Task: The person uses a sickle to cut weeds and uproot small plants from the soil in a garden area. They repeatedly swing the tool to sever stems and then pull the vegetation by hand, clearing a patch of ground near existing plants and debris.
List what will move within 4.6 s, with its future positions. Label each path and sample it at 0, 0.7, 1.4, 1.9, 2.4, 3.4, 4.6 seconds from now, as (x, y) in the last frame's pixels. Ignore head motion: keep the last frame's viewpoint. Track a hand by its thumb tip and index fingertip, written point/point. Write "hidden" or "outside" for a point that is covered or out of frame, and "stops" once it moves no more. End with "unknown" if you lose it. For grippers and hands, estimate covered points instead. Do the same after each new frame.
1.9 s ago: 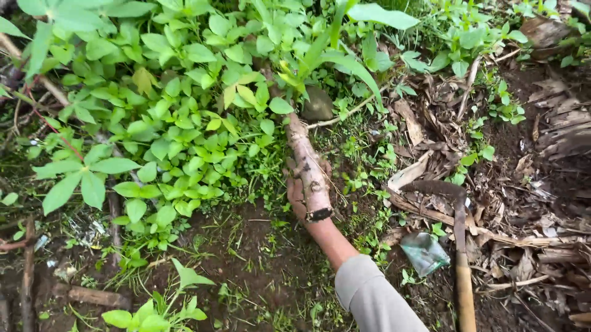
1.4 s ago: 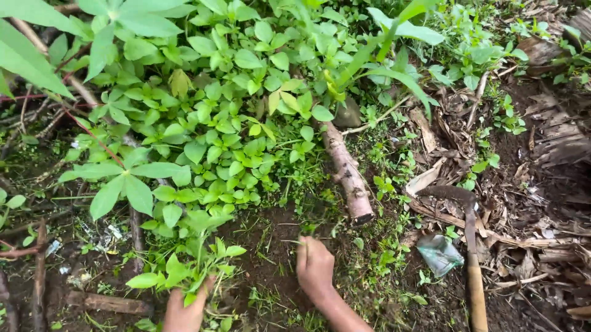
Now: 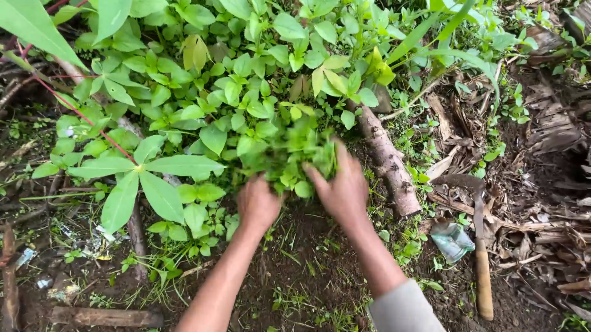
large bunch of leafy green weeds: (294, 157) (270, 253) (332, 234) (220, 109) (255, 152) (269, 203) (200, 259)
left hand: (286, 196)/(272, 169) (257, 269)/(260, 256) (204, 224)/(188, 206) (225, 235)/(212, 226) (251, 193)/(226, 181) (230, 198)/(226, 201) (187, 251)/(184, 226)
right hand: (304, 171)/(327, 146) (297, 250)/(290, 249) (326, 223)/(317, 230) (214, 147)/(241, 122) (261, 157)/(258, 177) (290, 194)/(289, 187) (248, 259)/(238, 251)

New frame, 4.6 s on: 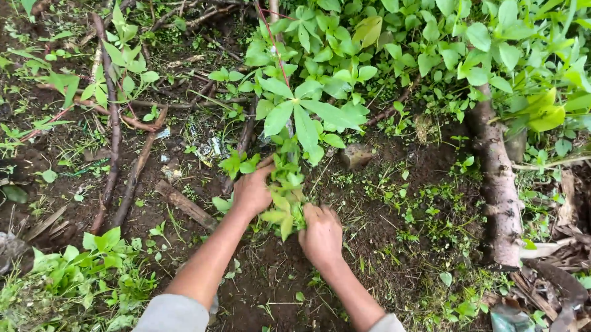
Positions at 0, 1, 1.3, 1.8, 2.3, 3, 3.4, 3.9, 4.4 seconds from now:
large bunch of leafy green weeds: (284, 201) (83, 238) (5, 229) (76, 213) stops
left hand: (269, 191)/(275, 171) (50, 287)/(53, 260) (102, 249)/(70, 221) (258, 188)/(265, 177) (227, 220)/(230, 225) (292, 219)/(297, 208) (283, 210)/(276, 229) (304, 214)/(298, 212) (269, 190)/(256, 167)
right hand: (309, 227)/(304, 216) (66, 290)/(73, 259) (253, 220)/(252, 204) (268, 252)/(277, 262) (369, 190)/(388, 176) (331, 232)/(350, 216) (339, 244)/(346, 254) (356, 215)/(364, 216) (277, 178)/(288, 179)

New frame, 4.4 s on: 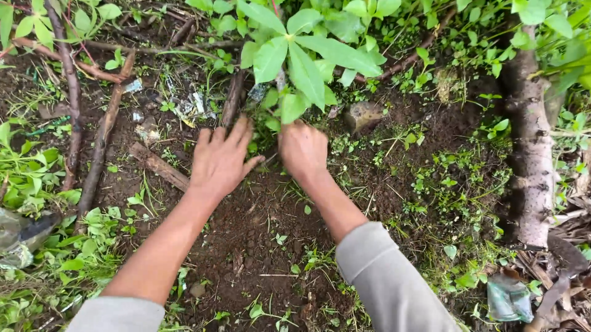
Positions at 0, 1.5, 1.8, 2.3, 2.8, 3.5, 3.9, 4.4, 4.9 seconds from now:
sickle with wooden handle: (556, 290) (556, 290) (556, 290) (574, 307) outside (525, 271) outside outside (466, 329)
left hand: (263, 154)/(248, 127) (60, 185)/(35, 179) (226, 188)/(225, 173) (340, 221)/(352, 188) (352, 207)/(348, 212) (204, 311)/(207, 283) (315, 265)/(317, 252) (294, 249)/(298, 239) (289, 253)/(294, 244)
right hand: (272, 140)/(285, 141) (113, 299)/(106, 249) (520, 271)/(529, 267) (538, 315)/(548, 327) outside (447, 239)/(443, 239) outside outside (413, 319)/(405, 321)

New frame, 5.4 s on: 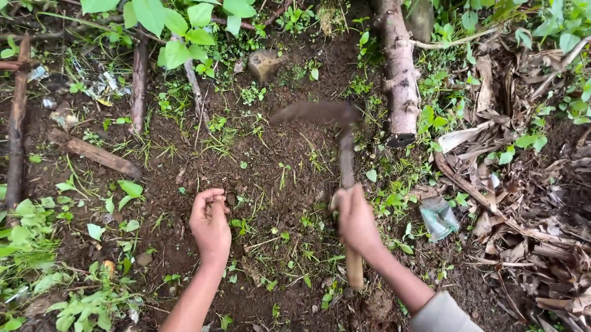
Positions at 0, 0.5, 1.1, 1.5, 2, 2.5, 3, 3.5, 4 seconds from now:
sickle with wooden handle: (347, 171) (352, 232) (343, 257) (351, 197) (374, 240) (353, 276) (324, 151) (331, 172) (337, 203)
left hand: (219, 203)/(225, 192) (217, 190)/(221, 183) (216, 188)/(219, 180) (218, 203)/(222, 194) (266, 205)/(267, 181) (260, 178)/(264, 163) (252, 226)/(259, 217) (196, 207)/(196, 197) (193, 209)/(195, 198)
right hand: (344, 198)/(338, 203) (352, 261)/(346, 271) (340, 291)/(341, 295) (345, 220)/(341, 227) (366, 261)/(358, 266) (342, 319)/(355, 312) (324, 173)/(329, 176) (337, 199)/(335, 205) (345, 231)/(345, 240)

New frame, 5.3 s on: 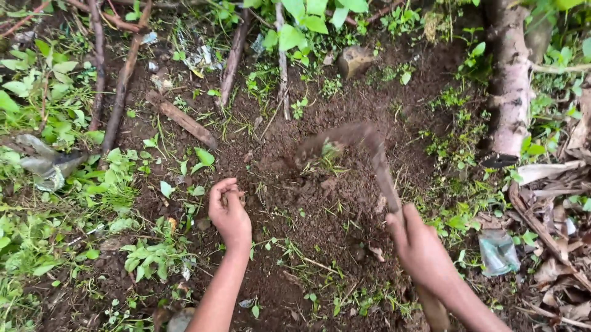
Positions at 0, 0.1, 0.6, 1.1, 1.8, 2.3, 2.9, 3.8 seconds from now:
sickle with wooden handle: (389, 194) (388, 151) (376, 169) (330, 203) (352, 208) (388, 209) (468, 242) (492, 243)
left hand: (233, 191)/(234, 180) (234, 195)/(237, 183) (236, 195)/(240, 183) (233, 198)/(236, 188) (230, 161)/(226, 146) (294, 214)/(291, 202) (345, 312)/(355, 251) (350, 302)/(377, 307)
right hand: (391, 217)/(390, 230) (373, 181)/(378, 189) (364, 192)/(371, 194) (333, 224)/(336, 230) (364, 240)/(362, 235) (395, 246)/(397, 253) (457, 278)/(457, 282) (478, 279)/(479, 287)

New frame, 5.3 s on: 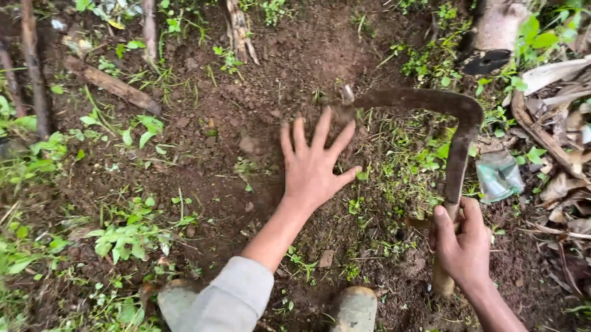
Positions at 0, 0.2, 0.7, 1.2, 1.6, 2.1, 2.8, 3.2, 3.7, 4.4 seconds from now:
sickle with wooden handle: (456, 168) (486, 173) (525, 186) (458, 158) (467, 218) (489, 204) (495, 225) (515, 240) (504, 245) (502, 255)
left hand: (362, 169)/(347, 123) (286, 136)/(300, 135) (405, 157)/(418, 139) (325, 89)/(328, 93) (358, 130)/(359, 95) (397, 108)/(409, 117) (398, 161)/(412, 167) (428, 194)/(427, 156) (420, 182)/(416, 180) (395, 238)/(392, 235)
right hand: (439, 211)/(443, 217) (463, 210)/(464, 214) (492, 220)/(486, 227) (449, 191)/(442, 187) (458, 248)/(448, 259) (471, 233)/(462, 242) (474, 248)/(463, 259) (491, 258)/(481, 269) (484, 265)/(473, 275) (482, 274)/(472, 282)

